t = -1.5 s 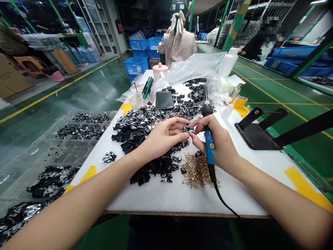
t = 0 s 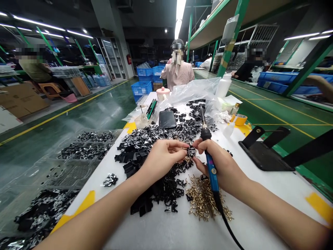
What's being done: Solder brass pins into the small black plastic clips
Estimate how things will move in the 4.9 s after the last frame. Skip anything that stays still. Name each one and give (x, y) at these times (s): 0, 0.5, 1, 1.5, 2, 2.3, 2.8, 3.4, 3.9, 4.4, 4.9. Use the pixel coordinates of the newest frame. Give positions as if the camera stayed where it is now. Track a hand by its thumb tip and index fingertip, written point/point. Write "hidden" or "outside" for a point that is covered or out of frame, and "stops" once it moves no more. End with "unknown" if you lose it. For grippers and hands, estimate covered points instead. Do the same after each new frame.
blue soldering iron: (209, 158) (208, 157) (209, 161) (211, 160) (214, 161) (212, 166) (216, 158) (225, 148) (236, 156) (236, 153) (237, 150)
small black plastic clip: (191, 151) (192, 152) (190, 153) (190, 152) (191, 153) (190, 156) (191, 151) (179, 140) (171, 136) (172, 136) (174, 137)
left hand: (189, 153)/(190, 149) (191, 153)/(192, 149) (189, 154)/(191, 152) (191, 154)/(193, 149) (191, 156)/(193, 152) (190, 155)/(193, 151) (193, 158)/(195, 145) (184, 145)/(182, 135) (174, 140)/(173, 131) (175, 141)/(175, 133) (175, 142)/(177, 134)
right hand: (199, 160)/(200, 157) (201, 159)/(199, 158) (200, 160)/(201, 163) (201, 159)/(203, 163) (203, 160)/(205, 164) (200, 164)/(202, 170) (199, 160)/(206, 161) (209, 147)/(207, 143) (219, 147)/(214, 151) (218, 146)/(213, 149) (220, 143)/(215, 146)

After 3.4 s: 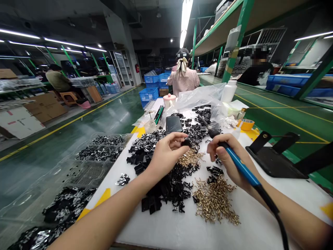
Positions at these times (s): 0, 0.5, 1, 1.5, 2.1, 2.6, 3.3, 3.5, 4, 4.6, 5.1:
blue soldering iron: (229, 151) (240, 159) (240, 156) (241, 153) (243, 155) (240, 155) (240, 153) (241, 154) (245, 142) (229, 153) (223, 158)
small black plastic clip: (186, 144) (178, 140) (180, 140) (181, 141) (181, 143) (182, 144) (182, 144) (182, 143) (187, 147) (159, 138) hidden
left hand: (190, 148)/(189, 139) (181, 143)/(180, 135) (182, 145)/(183, 137) (183, 145)/(184, 138) (182, 147)/(186, 138) (183, 148)/(187, 139) (184, 148)/(188, 139) (184, 147)/(186, 137) (190, 152)/(192, 143) (164, 140)/(166, 135) (162, 152)/(170, 150)
right hand: (214, 150)/(212, 147) (224, 150)/(219, 154) (223, 149)/(218, 153) (225, 147)/(220, 150) (226, 148)/(220, 152) (225, 148)/(220, 153) (226, 147)/(221, 151) (227, 147)/(222, 151) (227, 132)/(222, 138) (222, 154)/(223, 153) (216, 155)/(218, 157)

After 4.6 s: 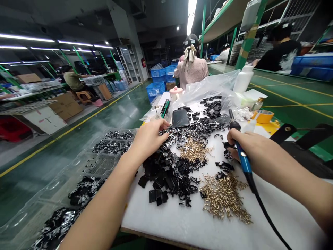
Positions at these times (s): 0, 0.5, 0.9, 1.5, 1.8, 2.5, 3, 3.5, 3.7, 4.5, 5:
blue soldering iron: (240, 148) (234, 153) (225, 158) (231, 159) (230, 159) (228, 160) (228, 159) (226, 159) (229, 158) (226, 159) (223, 161)
small black plastic clip: hidden hidden hidden hidden hidden hidden (168, 151) (178, 144) (197, 148) (201, 149) (202, 152)
left hand: (169, 134)/(171, 128) (167, 146)/(175, 144) (174, 141)/(178, 136) (198, 155)/(204, 142) (173, 151)/(178, 145) (171, 181)/(174, 153) (163, 155)/(168, 154) (176, 146)/(183, 146) (197, 147)/(199, 147) (201, 154)/(203, 143) (203, 159)/(208, 148)
right hand: (232, 149)/(234, 148) (225, 149)/(228, 151) (216, 158)/(219, 161) (212, 162)/(221, 161) (213, 160)/(220, 157) (213, 161)/(219, 159) (213, 160)/(218, 158) (214, 161)/(218, 161) (214, 159)/(220, 158) (215, 160)/(216, 159) (213, 160)/(213, 160)

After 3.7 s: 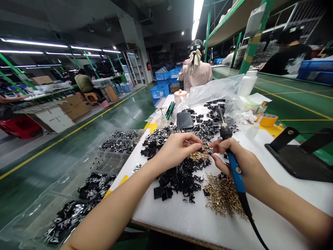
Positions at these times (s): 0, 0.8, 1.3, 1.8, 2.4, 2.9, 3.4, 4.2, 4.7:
blue soldering iron: (231, 156) (229, 158) (226, 160) (227, 159) (227, 160) (225, 162) (227, 162) (233, 151) (251, 157)
small black plastic clip: (201, 147) (205, 148) (205, 151) (207, 151) (208, 153) (207, 155) (207, 154) (205, 150) (189, 133)
left hand: (201, 146)/(203, 146) (204, 152)/(206, 143) (207, 157)/(212, 147) (208, 152)/(211, 145) (208, 152)/(210, 146) (210, 153)/(209, 147) (208, 150)/(211, 148) (206, 154)/(209, 146) (191, 138)/(186, 130)
right hand: (217, 157)/(223, 157) (218, 159)/(219, 158) (216, 159)/(216, 159) (220, 158)/(218, 159) (217, 159)/(216, 160) (217, 161)/(213, 161) (217, 160)/(217, 162) (214, 151)/(222, 149) (229, 151)/(223, 157)

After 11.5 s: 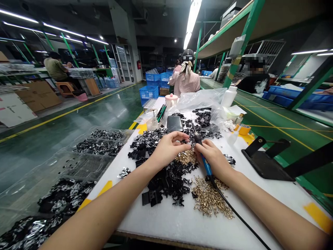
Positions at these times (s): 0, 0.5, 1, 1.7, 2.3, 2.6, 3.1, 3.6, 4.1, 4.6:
blue soldering iron: (203, 157) (202, 158) (219, 148) (222, 152) (221, 154) (223, 152) (222, 153) (217, 155) stops
small black plastic clip: (190, 142) (191, 144) (189, 147) (198, 150) (199, 147) (200, 148) (200, 148) (200, 149) (199, 150) (199, 152)
left hand: (193, 147)/(190, 140) (193, 149)/(191, 143) (195, 153)/(194, 146) (202, 158)/(201, 144) (204, 154)/(199, 146) (201, 156)/(196, 143) (202, 156)/(198, 144) (203, 157)/(200, 146) (202, 156)/(198, 146) (201, 158)/(200, 147)
right hand: (200, 154)/(200, 158) (199, 155)/(199, 159) (208, 148)/(212, 149) (205, 152)/(214, 153) (204, 155)/(213, 155) (205, 154)/(215, 153) (205, 155)/(214, 155) (205, 156)/(210, 157) stops

